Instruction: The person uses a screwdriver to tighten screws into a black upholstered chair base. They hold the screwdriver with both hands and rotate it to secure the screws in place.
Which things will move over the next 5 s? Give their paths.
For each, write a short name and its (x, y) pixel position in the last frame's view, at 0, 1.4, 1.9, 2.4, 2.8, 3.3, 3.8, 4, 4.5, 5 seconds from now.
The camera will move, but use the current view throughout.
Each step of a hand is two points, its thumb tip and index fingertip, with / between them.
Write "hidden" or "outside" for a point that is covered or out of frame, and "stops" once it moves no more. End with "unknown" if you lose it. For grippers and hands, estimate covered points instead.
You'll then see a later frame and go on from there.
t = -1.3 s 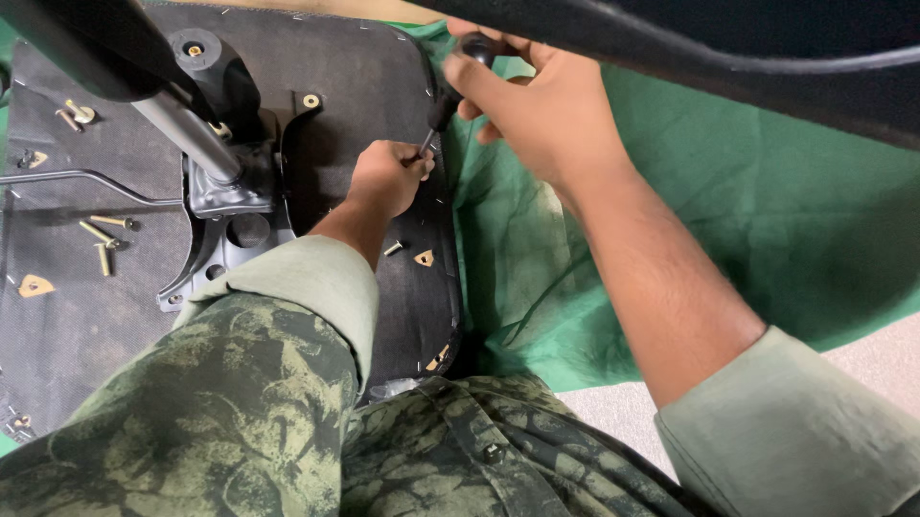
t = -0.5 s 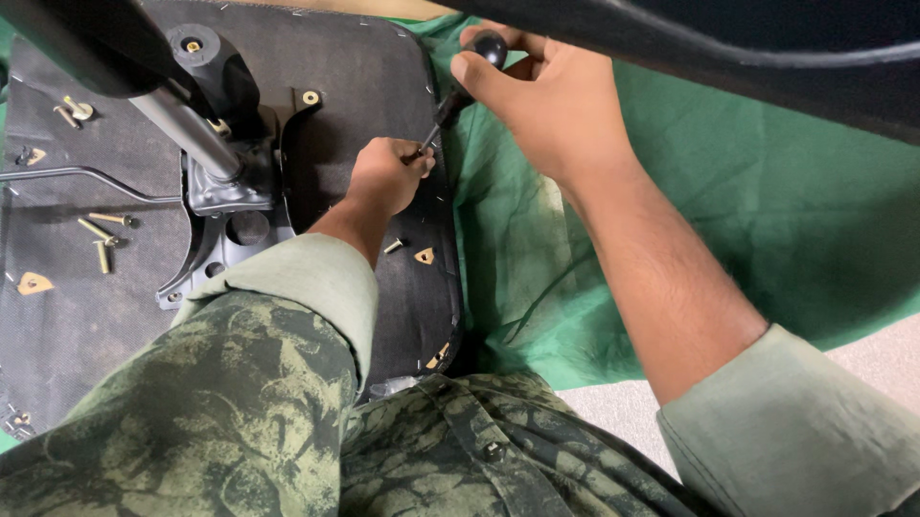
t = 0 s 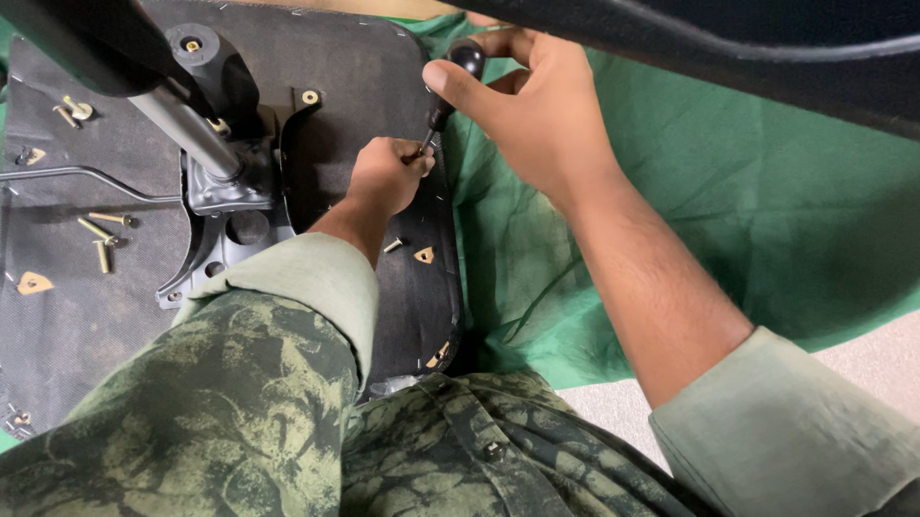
right hand: (440, 79)/(470, 28) (467, 82)/(464, 24) (464, 79)/(469, 51) (457, 71)/(469, 27) (464, 72)/(467, 24) (466, 80)/(465, 27) (464, 82)/(473, 33) (466, 80)/(460, 26) (461, 76)/(471, 44) (470, 87)/(459, 41)

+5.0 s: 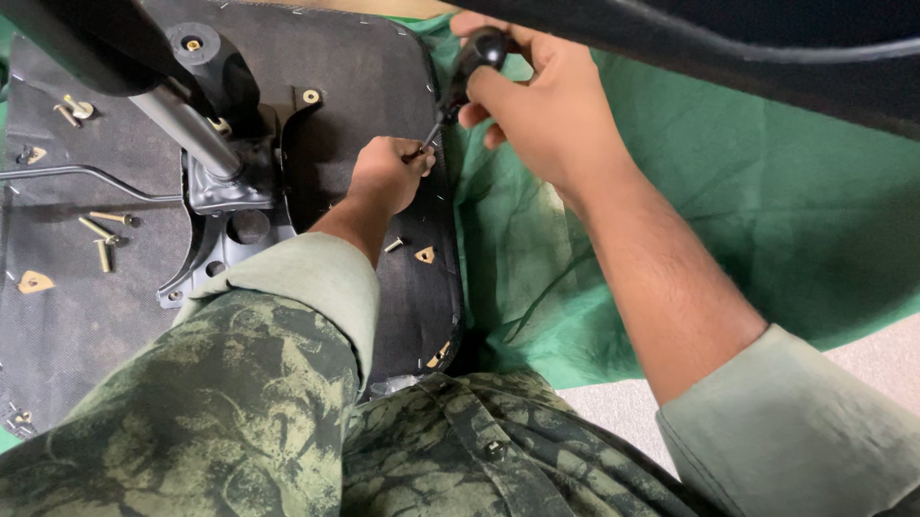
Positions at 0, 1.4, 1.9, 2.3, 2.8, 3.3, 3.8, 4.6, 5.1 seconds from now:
right hand: (474, 85)/(463, 38) (457, 70)/(466, 45) (471, 88)/(472, 26) (482, 74)/(480, 32) (462, 61)/(468, 17) (462, 76)/(466, 43) (467, 67)/(483, 27) (461, 67)/(473, 52) (471, 63)/(479, 27)

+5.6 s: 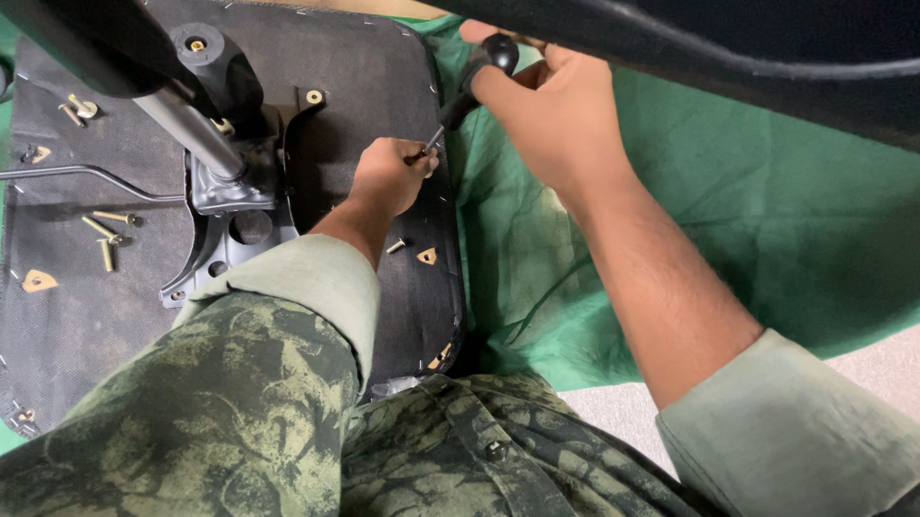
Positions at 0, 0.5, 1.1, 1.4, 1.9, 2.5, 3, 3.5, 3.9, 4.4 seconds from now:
right hand: (478, 79)/(473, 36) (462, 67)/(482, 26) (478, 66)/(484, 26) (465, 69)/(477, 44) (454, 67)/(455, 35) (463, 62)/(463, 46) (454, 63)/(470, 25) (453, 62)/(469, 47) (482, 80)/(475, 51) (470, 70)/(471, 36)

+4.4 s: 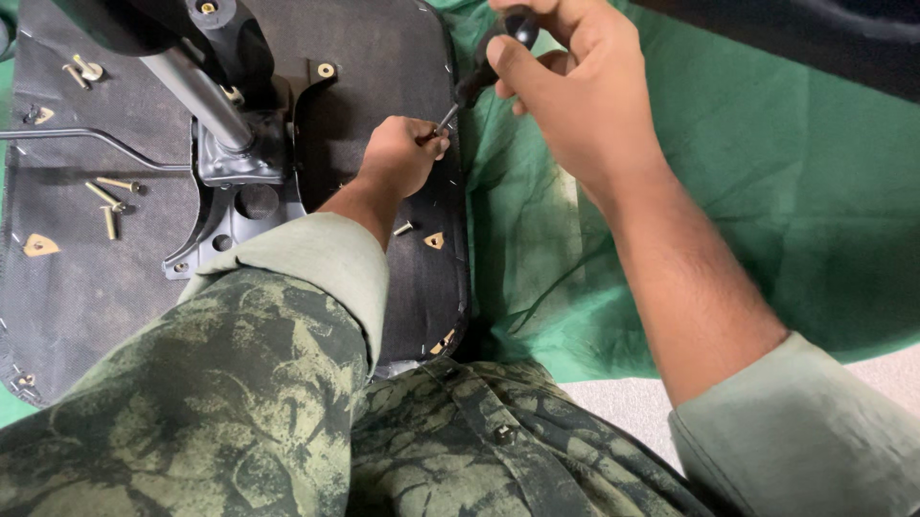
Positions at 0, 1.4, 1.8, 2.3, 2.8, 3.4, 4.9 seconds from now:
right hand: (497, 46)/(500, 10) (494, 32)/(502, 13) (503, 48)/(498, 17) (511, 57)/(515, 25) (504, 40)/(516, 19) (495, 46)/(492, 16) (486, 39)/(491, 5)

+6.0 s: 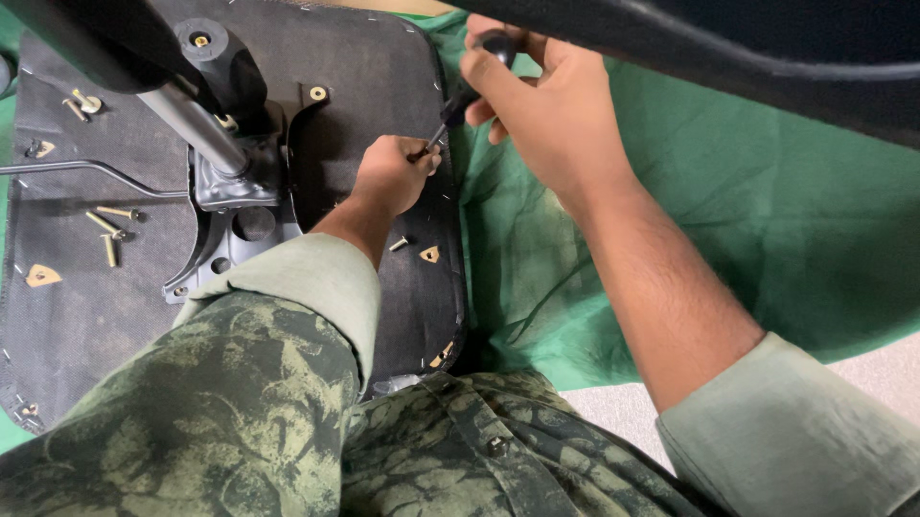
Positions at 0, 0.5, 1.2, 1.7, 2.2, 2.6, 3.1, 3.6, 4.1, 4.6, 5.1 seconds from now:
right hand: (470, 62)/(476, 37) (487, 76)/(481, 26) (497, 63)/(478, 29) (484, 78)/(489, 48) (472, 60)/(478, 49) (469, 66)/(478, 51) (468, 69)/(463, 21) (474, 67)/(468, 28) (471, 66)/(483, 36) (461, 68)/(465, 40) (461, 57)/(480, 32)

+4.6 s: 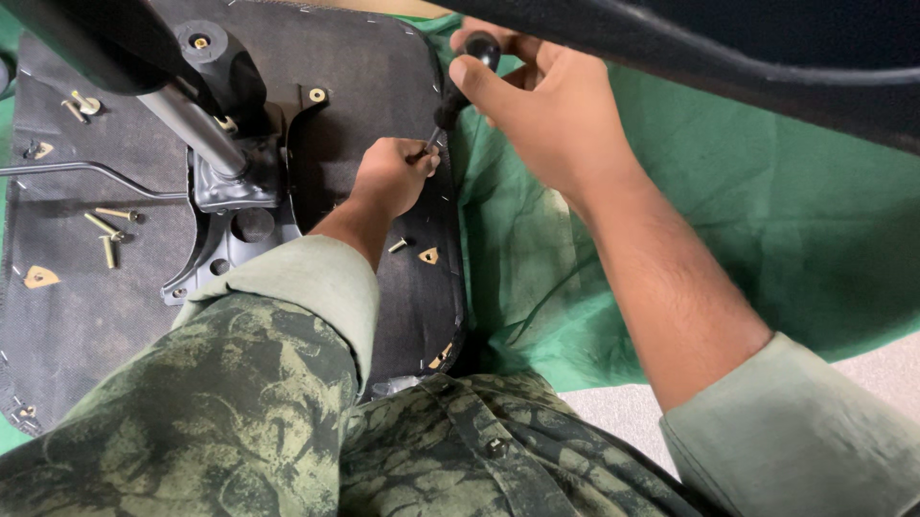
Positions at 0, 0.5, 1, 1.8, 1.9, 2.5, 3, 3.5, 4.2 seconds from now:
right hand: (458, 69)/(461, 42) (457, 58)/(476, 33) (464, 65)/(476, 35) (476, 61)/(480, 38) (464, 54)/(487, 40) (471, 61)/(493, 44) (479, 71)/(493, 47) (463, 53)/(487, 30) (470, 72)/(470, 42)

